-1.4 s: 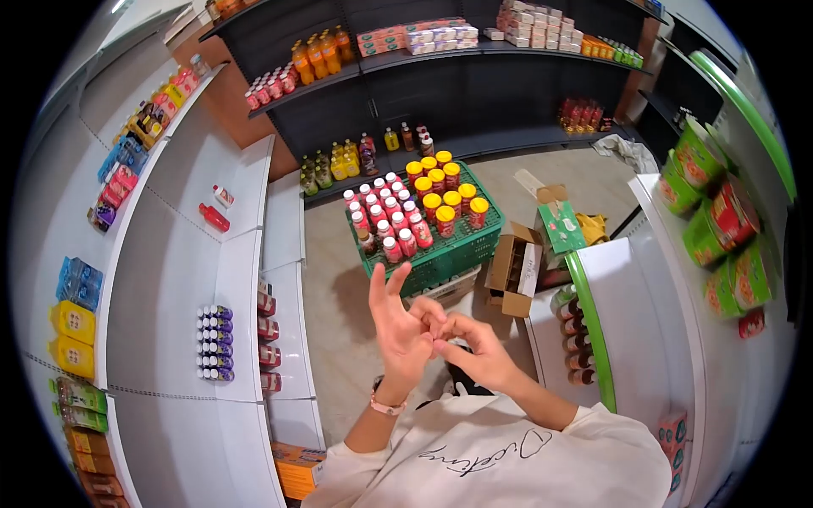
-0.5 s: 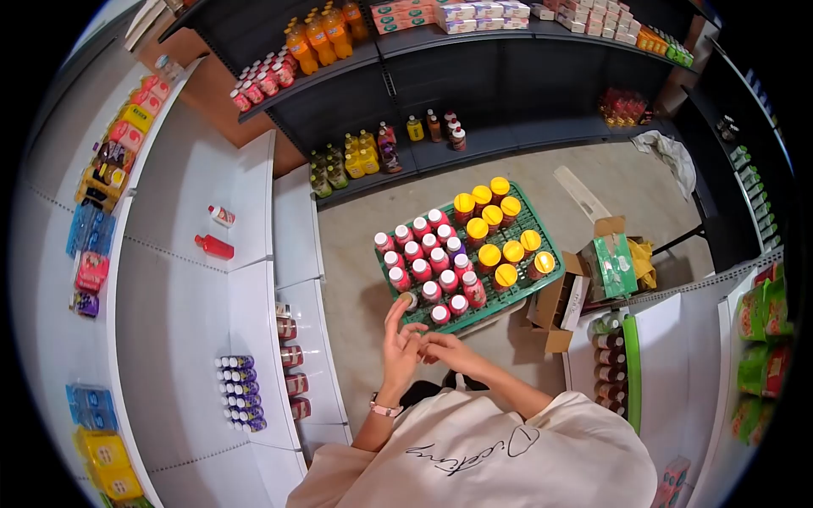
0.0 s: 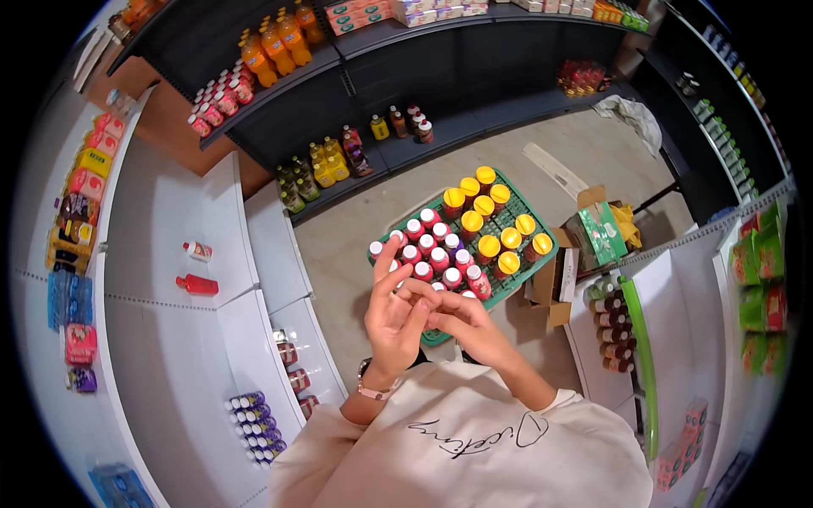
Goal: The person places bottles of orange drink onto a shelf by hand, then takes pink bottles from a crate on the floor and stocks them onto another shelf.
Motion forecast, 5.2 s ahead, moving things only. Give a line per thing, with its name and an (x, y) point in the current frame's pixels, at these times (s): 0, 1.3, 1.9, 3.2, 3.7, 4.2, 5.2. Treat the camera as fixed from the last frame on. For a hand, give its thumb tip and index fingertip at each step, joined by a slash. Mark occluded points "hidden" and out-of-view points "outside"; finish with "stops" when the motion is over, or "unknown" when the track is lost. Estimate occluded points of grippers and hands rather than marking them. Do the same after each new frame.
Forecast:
left hand: (426, 299)/(405, 261) (254, 347)/(172, 325) (277, 362)/(189, 320) (273, 382)/(199, 356) stops
right hand: (428, 315)/(419, 316) (286, 356)/(284, 346) (294, 367)/(286, 355) (287, 387)/(276, 374) stops

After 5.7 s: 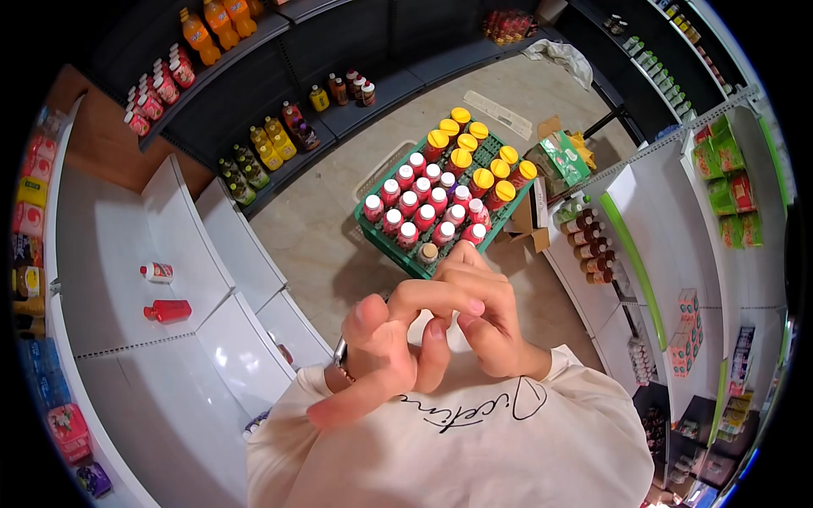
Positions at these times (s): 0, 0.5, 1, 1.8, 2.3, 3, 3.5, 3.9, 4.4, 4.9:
brown bottle with gold cap: (428, 254) (428, 254) (428, 254) (431, 247) (479, 295) (679, 405) (709, 360) (735, 302) (738, 267) (736, 256)
left hand: (434, 328)/(314, 313) (441, 307)/(265, 359) (392, 307)/(269, 194) (434, 260)/(433, 236) (479, 305)/(483, 286) (691, 407)/(701, 398) (713, 361)/(717, 352) (735, 303)/(740, 294) (740, 285)/(743, 266) (741, 270)/(743, 251)
right hand: (460, 329)/(448, 317) (454, 321)/(444, 309) (414, 338)/(405, 323) (455, 264)/(480, 237) (484, 326)/(496, 302) (672, 408)/(680, 397) (710, 368)/(712, 359) (737, 311)/(741, 305) (735, 277)/(745, 277) (739, 273)/(741, 263)

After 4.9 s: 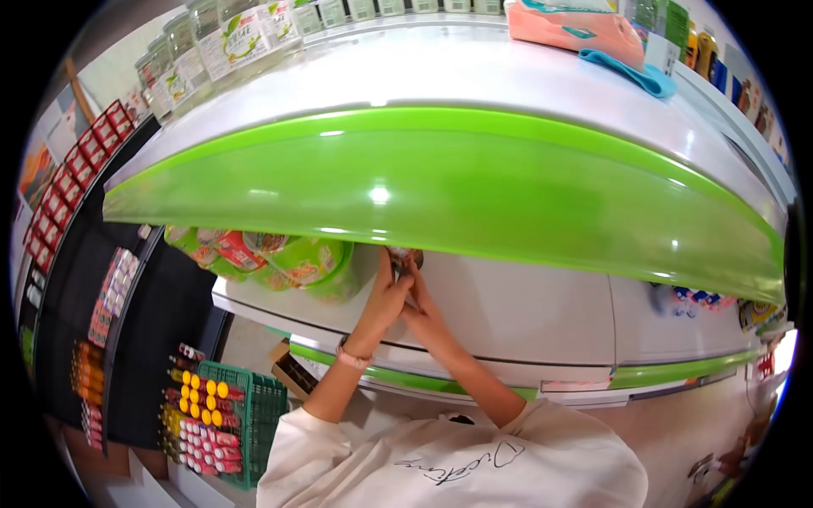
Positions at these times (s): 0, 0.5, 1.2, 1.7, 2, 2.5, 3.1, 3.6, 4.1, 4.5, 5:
brown bottle with gold cap: (404, 258) (411, 240) (420, 212) stops
pink bottle with white cap: (205, 468) (205, 468) (205, 468) (205, 468) (205, 468) (205, 468) (205, 468) (205, 468) (206, 484) (245, 501) outside
left hand: (407, 282)/(389, 241) (417, 245)/(418, 232) (314, 503)/(286, 485) outside outside outside (177, 489)/(177, 485) (192, 469)/(188, 462) (187, 484)/(187, 477) (222, 507)/(224, 496) outside
right hand: (392, 304)/(410, 261) (417, 265)/(407, 233) (318, 499)/(300, 483) outside outside outside (190, 504)/(192, 498) (197, 478)/(204, 469) (196, 489)/(199, 477) outside/(237, 503) outside

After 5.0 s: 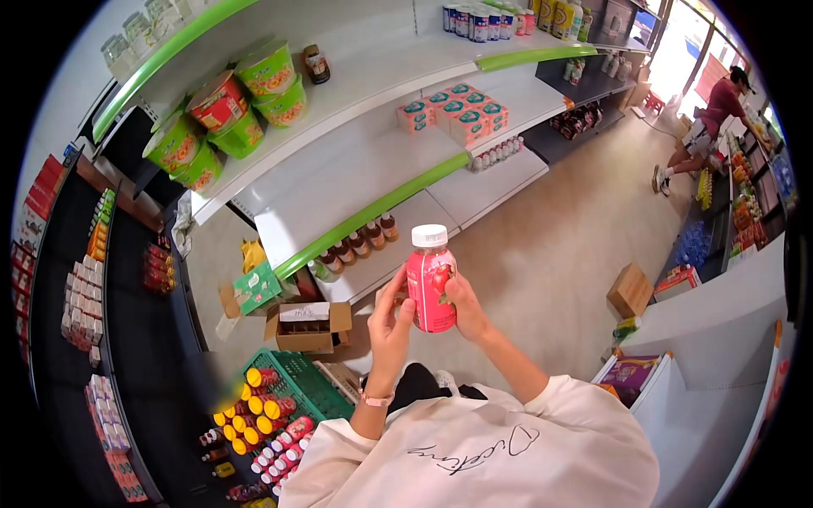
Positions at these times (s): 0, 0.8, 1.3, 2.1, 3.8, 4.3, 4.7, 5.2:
pink bottle with white cap: (432, 279) (349, 91) (319, 73) stops
pink bottle with white cap: (302, 494) (302, 494) (302, 494) (302, 494) (302, 494) (302, 494) (302, 496) outside
left hand: (412, 298)/(402, 269) (350, 104)/(333, 84) (331, 71)/(316, 68) (382, 90)/(370, 83) unknown
right hand: (444, 282)/(425, 258) (347, 85)/(355, 69) (323, 76)/(326, 61) (362, 135)/(351, 123) unknown

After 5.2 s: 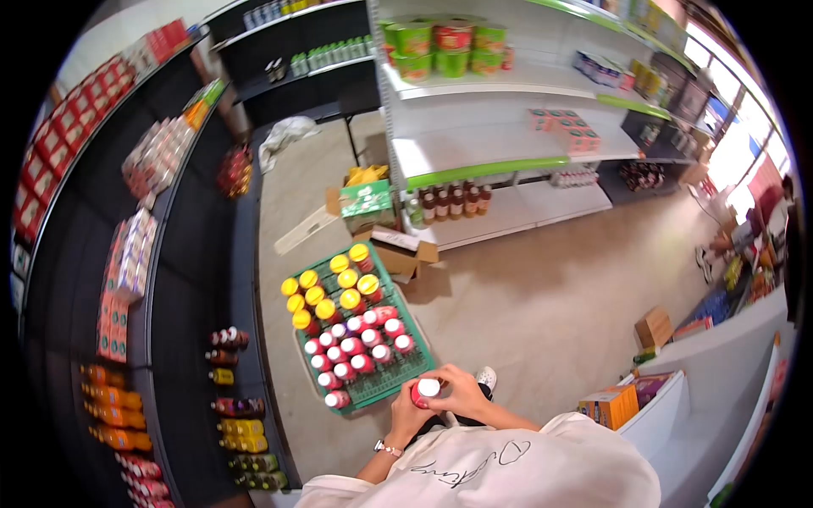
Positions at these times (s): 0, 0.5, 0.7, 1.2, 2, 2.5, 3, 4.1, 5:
pink bottle with white cap: (426, 391) (563, 298) (588, 284) (604, 216) (565, 126) (518, 69) (507, 63) stops
left hand: (442, 402)/(418, 380) (591, 300)/(574, 285) (617, 283)/(602, 268) (612, 208)/(604, 203) (580, 126)/(564, 114) (531, 69)/(521, 60) (527, 72)/(518, 64) (552, 263)/(537, 251) (439, 400)/(416, 383)
right hand: (428, 399)/(426, 375) (593, 331)/(599, 299) (611, 312)/(618, 281) (627, 229)/(628, 211) (584, 127)/(581, 116) (530, 72)/(530, 61) (517, 68)/(518, 58) (550, 232)/(538, 229) (403, 348)/(392, 364)

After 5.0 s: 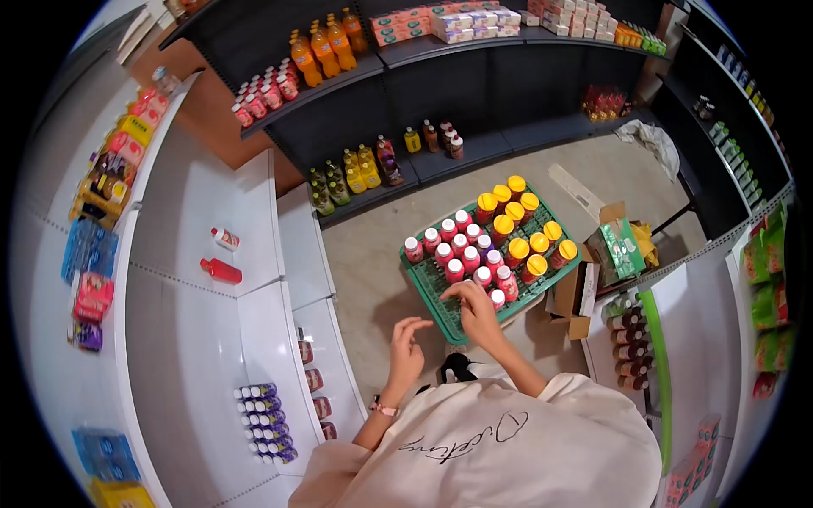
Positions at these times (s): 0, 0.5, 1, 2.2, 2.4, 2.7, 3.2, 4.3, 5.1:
pink bottle with white cap: (414, 250) (414, 250) (431, 239) (515, 479) outside outside (685, 489) hidden hidden
left hand: (412, 350)/(430, 325) (391, 257)/(407, 244) (388, 239)/(401, 235) (484, 475)/(516, 474) outside outside (672, 487)/(689, 480) unknown
right hand: (468, 308)/(448, 297) (425, 249)/(417, 236) (404, 244)/(412, 234) (494, 486)/(527, 492) outside outside (676, 486)/(680, 490) unknown

